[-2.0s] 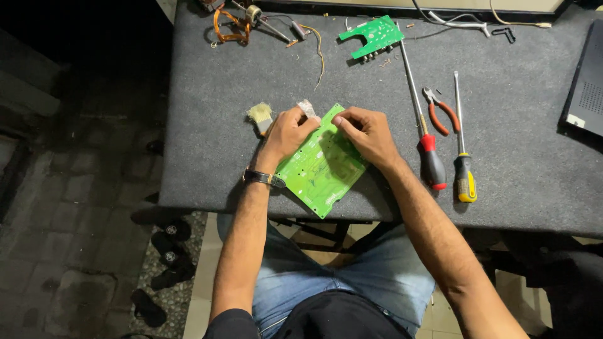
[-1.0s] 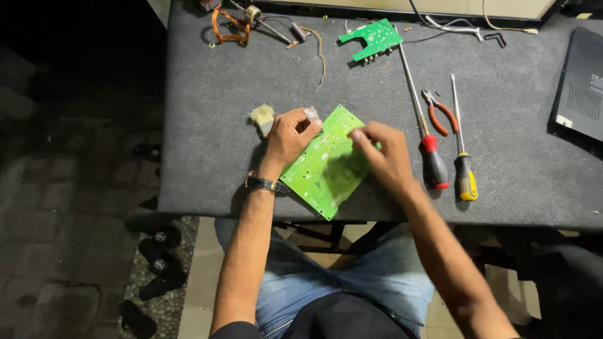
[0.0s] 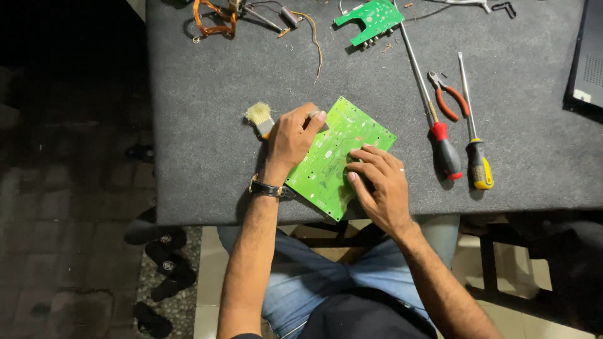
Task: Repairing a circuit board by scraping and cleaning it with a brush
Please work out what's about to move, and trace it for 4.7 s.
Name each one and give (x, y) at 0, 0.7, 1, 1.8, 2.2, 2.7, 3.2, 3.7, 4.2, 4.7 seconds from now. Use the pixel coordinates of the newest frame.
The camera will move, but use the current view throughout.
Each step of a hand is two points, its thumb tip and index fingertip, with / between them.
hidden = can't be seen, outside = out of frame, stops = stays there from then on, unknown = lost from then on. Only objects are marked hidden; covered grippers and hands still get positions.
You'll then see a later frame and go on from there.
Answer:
light green rectangular circuit board: (339, 158) (340, 157) (343, 155) (343, 156) (341, 158) (341, 159) (340, 158) (337, 160) (346, 141) (364, 126)
small metal scraper blade: (318, 119) (315, 114) (320, 114) (315, 113) (319, 117) (321, 117) (317, 120) (313, 114) (301, 107) (355, 156)
left hand: (325, 110)/(318, 125) (322, 110)/(316, 124) (327, 115)/(316, 127) (324, 113)/(316, 127) (325, 116)/(316, 128) (326, 117)/(316, 127) (327, 120)/(314, 130) (320, 110)/(311, 124) (314, 107)/(310, 117) (353, 150)/(359, 167)
right hand: (348, 173)/(347, 167) (348, 173)/(347, 167) (349, 171)/(348, 166) (348, 172)/(348, 167) (347, 173)/(347, 168) (347, 173)/(346, 168) (348, 173)/(347, 168) (325, 215)/(334, 162) (352, 199)/(347, 173) (364, 166)/(356, 151)

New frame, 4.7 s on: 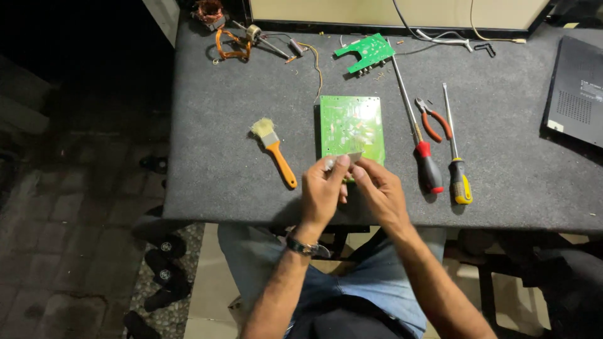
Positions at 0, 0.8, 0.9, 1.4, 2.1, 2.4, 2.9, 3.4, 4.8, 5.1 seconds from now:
small metal scraper blade: (345, 161) (352, 89) (344, 96) hidden hidden hidden hidden hidden hidden (381, 125)
left hand: (343, 155)/(348, 171) (328, 100)/(319, 102) (332, 95)/(321, 98) (332, 92)/(327, 94) (331, 94)/(326, 96) stops
right hand: (353, 171)/(347, 158) (347, 99)/(352, 87) (342, 101)/(344, 96) (342, 113)/(345, 116) (341, 116)/(343, 120) (341, 116)/(343, 121) (340, 116)/(344, 120) (339, 116)/(345, 121) (344, 118)/(351, 123) (380, 132)/(380, 133)

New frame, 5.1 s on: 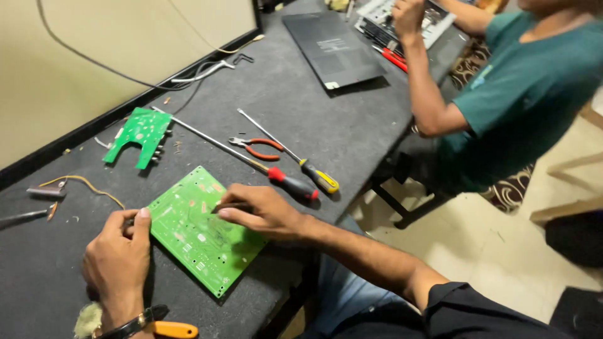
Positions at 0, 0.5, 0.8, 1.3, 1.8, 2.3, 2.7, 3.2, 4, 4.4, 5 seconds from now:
light green rectangular circuit board: (207, 231) (208, 227) (209, 228) (214, 231) (212, 237) (220, 226) (221, 231) (218, 230) (176, 202) (195, 212) (191, 202)
small metal scraper blade: (218, 207) (257, 197) (277, 191) (306, 183) (305, 182) (302, 185) hidden hidden hidden (250, 202) (226, 180)
left hand: (146, 214)/(142, 217) (142, 212)/(139, 218) (137, 218)/(135, 218) (137, 221)/(136, 232) (147, 219)/(134, 249) (156, 209)/(140, 238) (154, 213)/(138, 243) (145, 218)/(140, 241) (166, 252)/(173, 261) (199, 259)/(205, 260) (155, 174)/(146, 190)
right hand: (223, 215)/(224, 213) (300, 203)/(299, 199) (303, 175)/(302, 173) (308, 186)/(308, 187) (306, 184)/(308, 184) (306, 189)/(307, 187) (297, 178)/(302, 176) (311, 260)/(318, 257) (289, 254)/(300, 255) (254, 203)/(263, 205) (231, 184)/(238, 184)

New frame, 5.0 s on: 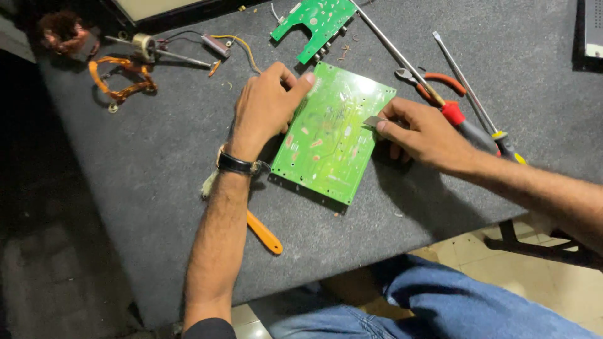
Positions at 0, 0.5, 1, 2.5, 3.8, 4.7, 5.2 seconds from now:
light green rectangular circuit board: (333, 132) (343, 133) (332, 124) (323, 127) stops
small metal scraper blade: (374, 122) (413, 144) (385, 136) (353, 143) (350, 145) (353, 138) (354, 136)
left hand: (315, 82)/(295, 93) (330, 104)/(302, 112) (333, 102)/(294, 103) (312, 98)/(285, 111) stops
right hand: (377, 130)/(382, 132) (407, 148)/(408, 133) (388, 142)/(386, 126) (358, 136)/(353, 132) (356, 140)/(348, 136) (358, 139)/(352, 136) (361, 133)/(356, 132)

